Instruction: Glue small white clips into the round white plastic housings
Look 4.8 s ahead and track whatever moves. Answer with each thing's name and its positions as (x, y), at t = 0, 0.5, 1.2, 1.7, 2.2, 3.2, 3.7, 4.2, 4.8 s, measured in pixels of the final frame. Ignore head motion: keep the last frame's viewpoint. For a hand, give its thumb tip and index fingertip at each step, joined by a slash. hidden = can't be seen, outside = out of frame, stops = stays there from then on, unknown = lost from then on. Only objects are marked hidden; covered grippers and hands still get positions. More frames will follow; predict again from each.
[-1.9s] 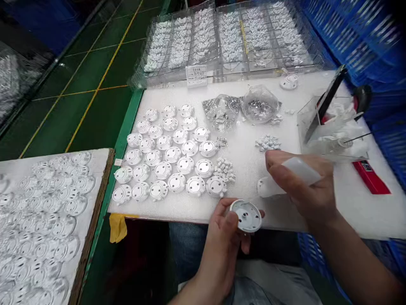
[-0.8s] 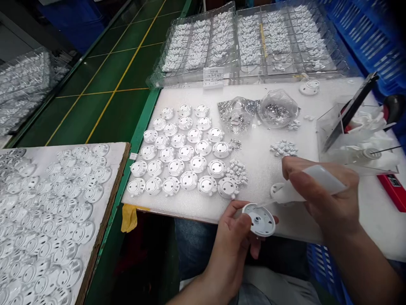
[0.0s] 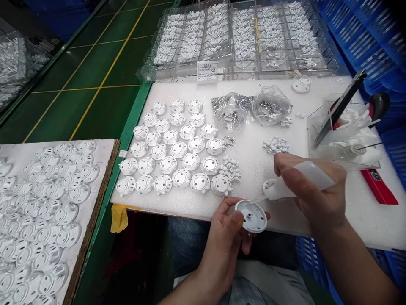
translucent glue bottle: (302, 180) (303, 179) (304, 179) (304, 180) (325, 156) (245, 152) stops
thin metal rod: (368, 147) (368, 147) (368, 147) (368, 147) (368, 147) (379, 145) (384, 144) (316, 192) (284, 195)
right hand: (278, 171)/(304, 193) (281, 169)/(305, 192) (281, 169)/(305, 192) (280, 171)/(304, 193) (370, 135)/(316, 174) (300, 143)/(309, 130) (388, 133)/(383, 142) (400, 167)/(373, 184) (327, 171)/(321, 184)

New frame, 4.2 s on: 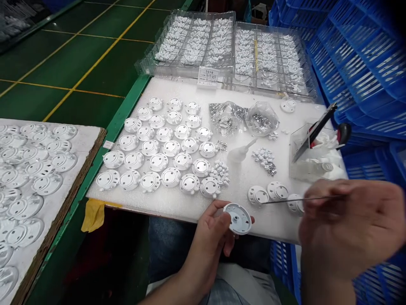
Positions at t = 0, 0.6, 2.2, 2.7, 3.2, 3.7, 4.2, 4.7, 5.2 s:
round white plastic housing: (237, 219) (238, 219) (238, 219) (240, 220) (245, 226) (240, 218) (241, 218) (244, 216) (244, 219)
thin metal rod: (295, 200) (268, 200) (332, 168) stops
left hand: (233, 206)/(234, 212) (231, 206)/(233, 210) (231, 207)/(234, 213) (233, 212)/(239, 210) (253, 242)/(247, 213) (241, 225)/(240, 211) (241, 222)/(243, 212) (236, 225)/(253, 217) (236, 233)/(242, 227)
right hand: (358, 183)/(338, 196) (305, 182)/(299, 193) unknown

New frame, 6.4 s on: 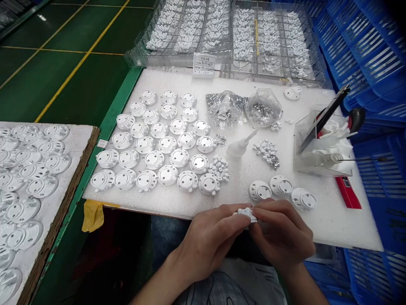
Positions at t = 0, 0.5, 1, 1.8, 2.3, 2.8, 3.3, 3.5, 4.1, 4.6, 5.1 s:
round white plastic housing: (246, 216) (244, 219) (246, 216) (246, 218) (245, 219) (243, 217) (246, 218) (245, 217) (243, 219) (252, 229) (240, 216)
left hand: (240, 231)/(259, 223) (240, 230)/(246, 211) (241, 231)/(260, 221) (240, 234)/(258, 226) (240, 234)/(244, 230) (238, 231)/(262, 223) (240, 230)/(255, 229) (239, 232)/(255, 226) (237, 232)/(250, 232) (255, 251)/(252, 219) (248, 235)/(234, 198)

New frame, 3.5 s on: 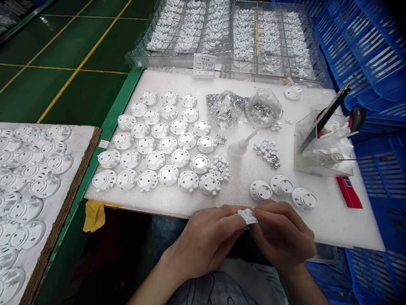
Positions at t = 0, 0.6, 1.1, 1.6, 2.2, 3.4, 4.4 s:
round white plastic housing: (246, 217) (244, 219) (253, 229) (241, 215) (239, 217) (235, 208) (232, 201)
left hand: (240, 232)/(256, 226) (238, 231)/(251, 231) (256, 250)/(253, 218) (249, 235)/(234, 198) (252, 235)/(232, 204) (235, 214)/(235, 208) (226, 208)/(234, 197)
right hand: (252, 214)/(247, 214) (250, 216)/(245, 217) (257, 217)/(256, 217) (251, 210)/(249, 208) (249, 208)/(246, 206) (261, 213)/(267, 212) (260, 215)/(270, 211)

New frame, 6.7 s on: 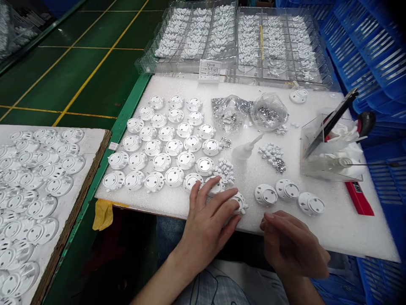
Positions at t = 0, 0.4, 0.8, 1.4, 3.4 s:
right hand: (266, 217)/(269, 214) (264, 218)/(268, 214) (264, 217)/(270, 213) (265, 218)/(269, 213) (270, 217)/(274, 221)

